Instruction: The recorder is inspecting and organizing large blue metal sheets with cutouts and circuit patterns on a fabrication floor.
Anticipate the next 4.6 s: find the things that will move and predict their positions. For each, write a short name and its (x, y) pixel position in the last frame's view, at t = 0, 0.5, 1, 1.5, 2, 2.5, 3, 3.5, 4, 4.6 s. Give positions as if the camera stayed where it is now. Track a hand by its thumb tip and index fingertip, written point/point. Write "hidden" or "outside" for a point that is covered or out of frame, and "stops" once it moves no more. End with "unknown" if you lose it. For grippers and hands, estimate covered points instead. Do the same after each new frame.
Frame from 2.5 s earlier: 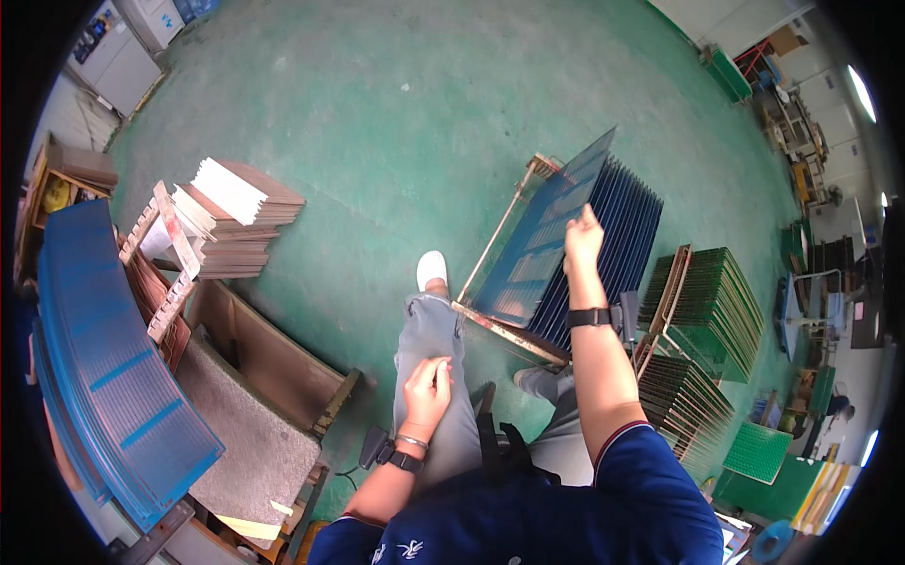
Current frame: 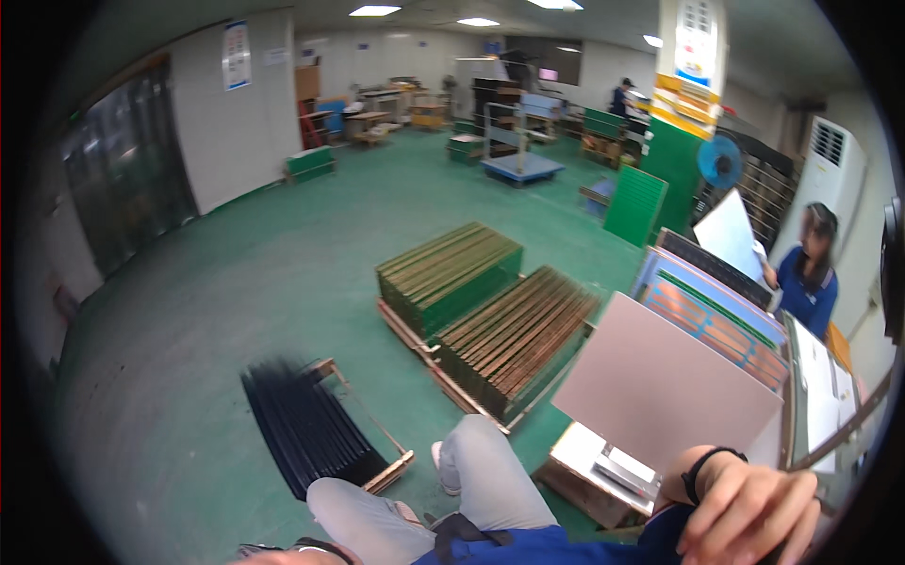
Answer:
large blue circuit board with copper pattern: (344, 431) (344, 431) (344, 431) (344, 431) (344, 431) (242, 448) (244, 445) (230, 400) (190, 428) (210, 454)

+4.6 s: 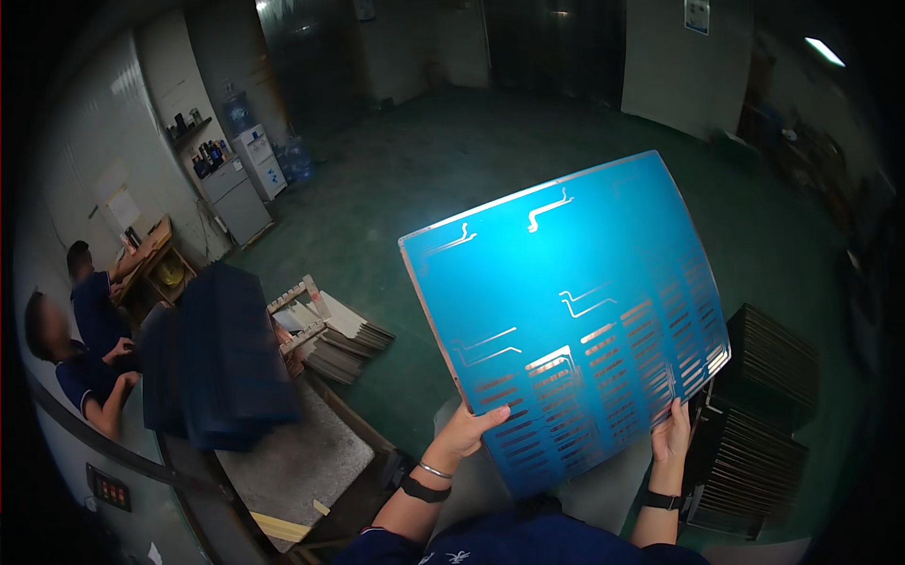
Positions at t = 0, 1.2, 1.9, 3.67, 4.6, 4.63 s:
large blue circuit board with copper pattern: (573, 318) (574, 318) (562, 303) (550, 335) stops
left hand: (506, 408)/(509, 380) (511, 398)/(513, 373) (460, 411)/(466, 406) (453, 423)/(457, 417) (375, 433)/(385, 425) (370, 431)/(380, 423)
right hand: (679, 398)/(677, 381) (688, 393)/(683, 379) (593, 305)/(595, 313) (575, 314)/(581, 308) (607, 386)/(604, 377) (608, 386)/(605, 378)

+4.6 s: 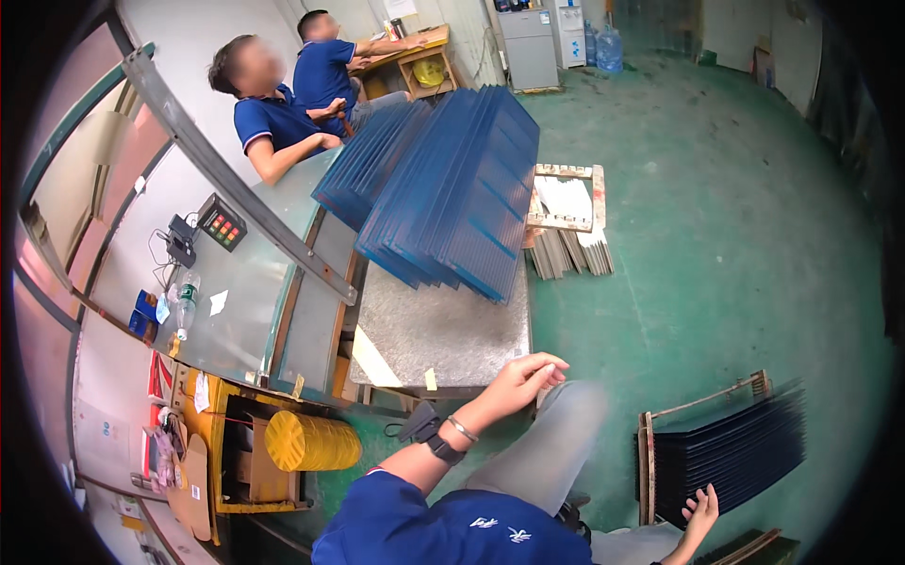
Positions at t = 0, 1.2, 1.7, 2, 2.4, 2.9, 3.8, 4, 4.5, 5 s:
slotted rack of narrow blue boards: (443, 191) (446, 195) (482, 221) (475, 227) (482, 224) (616, 246) (708, 448) (711, 444) (733, 445) (760, 436)
narrow blue striped circuit board: (499, 198) (500, 154) (522, 178) (517, 186) (536, 192) (698, 272) (735, 509) (734, 510) (763, 524) (750, 541)
left hand: (551, 368)/(565, 367) (352, 174)/(350, 178) (377, 213)/(376, 221) (381, 220)/(387, 224) (373, 209)/(384, 215) (489, 205)/(495, 220) (694, 352)/(691, 359) (698, 350)/(696, 357) (702, 344)/(706, 350) (705, 343)/(712, 332)
right hand: (708, 492)/(713, 482) (623, 236)/(622, 239) (619, 239)/(619, 240) (613, 237)/(612, 240) (628, 248)/(626, 250) (743, 369)/(741, 366) outside (709, 564)/(710, 562) (707, 534)/(724, 531) (701, 556)/(707, 559)

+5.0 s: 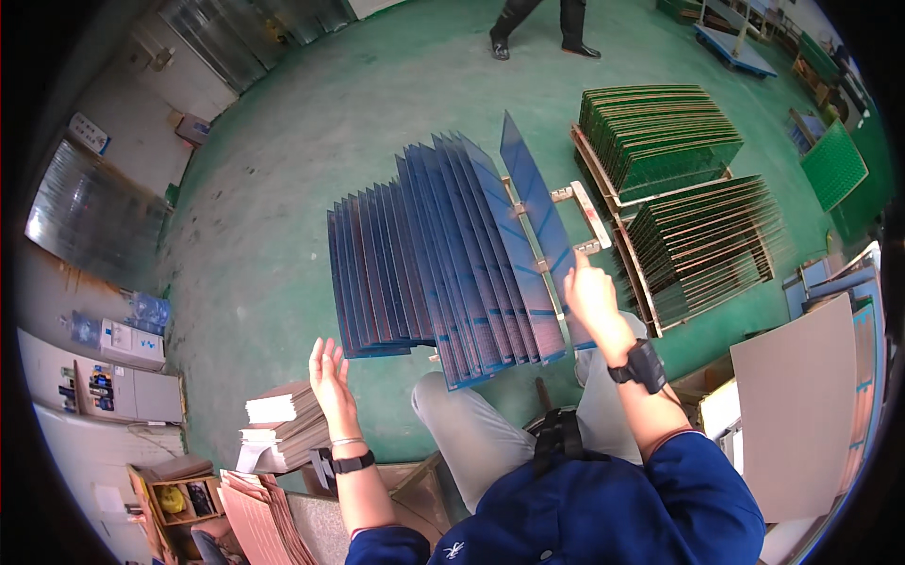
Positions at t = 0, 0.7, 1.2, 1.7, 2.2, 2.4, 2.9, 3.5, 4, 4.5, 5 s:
narrow blue striped circuit board: (543, 226) (534, 302) (503, 356) (525, 372) (561, 369) (556, 365) (565, 364) (540, 385) (568, 379) (575, 375) (571, 409)
left hand: (326, 354)/(321, 339) (492, 370)/(497, 332) (452, 403)/(435, 374) (344, 430)/(341, 414) (414, 457)/(409, 425) (437, 461)/(434, 424) (442, 460)/(441, 425) (363, 432)/(381, 419) (345, 428)/(355, 418) (340, 428)/(352, 415) (395, 440)/(373, 412)
right hand: (572, 273)/(579, 257) (660, 339)/(638, 322) (683, 370)/(654, 349) (685, 360)/(671, 338) (728, 321)/(722, 304) (735, 315)/(729, 300) (744, 317)/(736, 302) (732, 327)/(720, 309) (730, 337)/(714, 316) (733, 345)/(723, 322) (750, 335)/(750, 317)

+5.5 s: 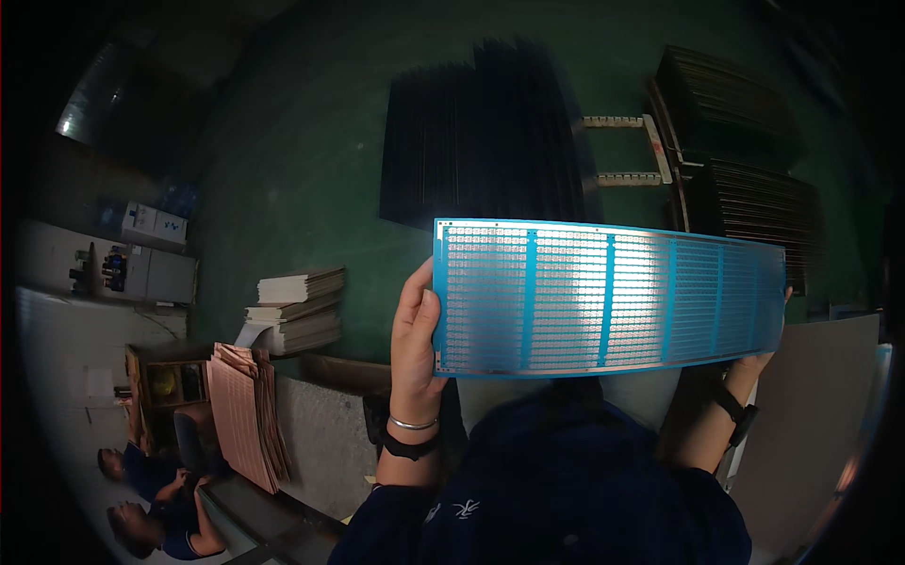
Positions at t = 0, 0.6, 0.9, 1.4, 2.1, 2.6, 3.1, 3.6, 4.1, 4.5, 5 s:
narrow blue striped circuit board: (608, 299) (604, 289) (602, 289) (602, 288) (604, 287) (591, 286) (621, 284) (623, 283) (616, 280) (616, 319) (568, 304)
left hand: (428, 290)/(442, 258) (423, 284)/(434, 252) (420, 282)/(432, 251) (409, 272)/(422, 246) (421, 275)/(427, 247) (393, 273)/(391, 249) (368, 275)/(368, 252) (354, 272)/(353, 251) (344, 277)/(343, 254) (350, 288)/(346, 275) (360, 259)/(355, 228)
right hand: (778, 305)/(774, 283) (777, 300)/(768, 279) (774, 302)/(768, 279) (769, 296)/(769, 273) (775, 295)/(770, 274) (779, 292)/(772, 269) (782, 294)/(767, 274) (783, 296)/(770, 276) (782, 306)/(771, 285) (782, 314)/(786, 302) (763, 314)/(743, 301)

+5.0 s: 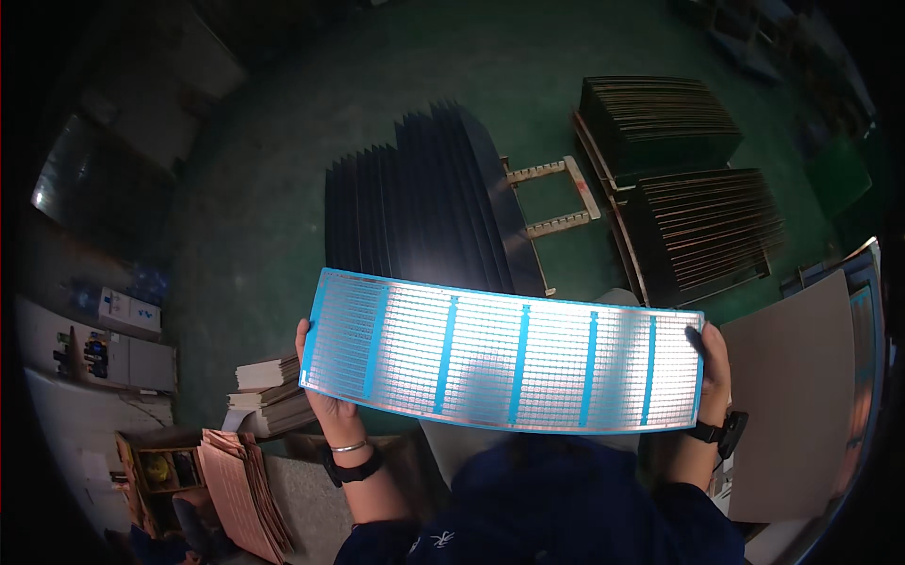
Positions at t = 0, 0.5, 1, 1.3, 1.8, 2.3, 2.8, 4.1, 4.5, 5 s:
narrow blue striped circuit board: (495, 360) (579, 169) (556, 183) (556, 186) (559, 190) (560, 181) stops
narrow blue striped circuit board: (502, 205) (502, 205) (502, 203) (502, 204) (503, 205) (481, 231) (496, 276) (548, 320) (541, 328) (554, 328)
left hand: (313, 346)/(305, 318) (467, 248)/(465, 229) (509, 239)/(496, 213) (512, 235)/(487, 208) (499, 244)/(487, 214) (451, 284)/(438, 245) (451, 312)/(444, 268) (373, 357)/(384, 335) (340, 352)/(348, 336) (318, 354)/(329, 339)
right hand: (707, 318)/(684, 312) (662, 272)/(663, 248) (602, 248)/(603, 230) (597, 260)/(600, 243) (598, 285)/(603, 271) (612, 295)/(596, 292) (595, 316)/(574, 308) (725, 305)/(714, 289) (742, 306)/(727, 280) (730, 315)/(708, 288)

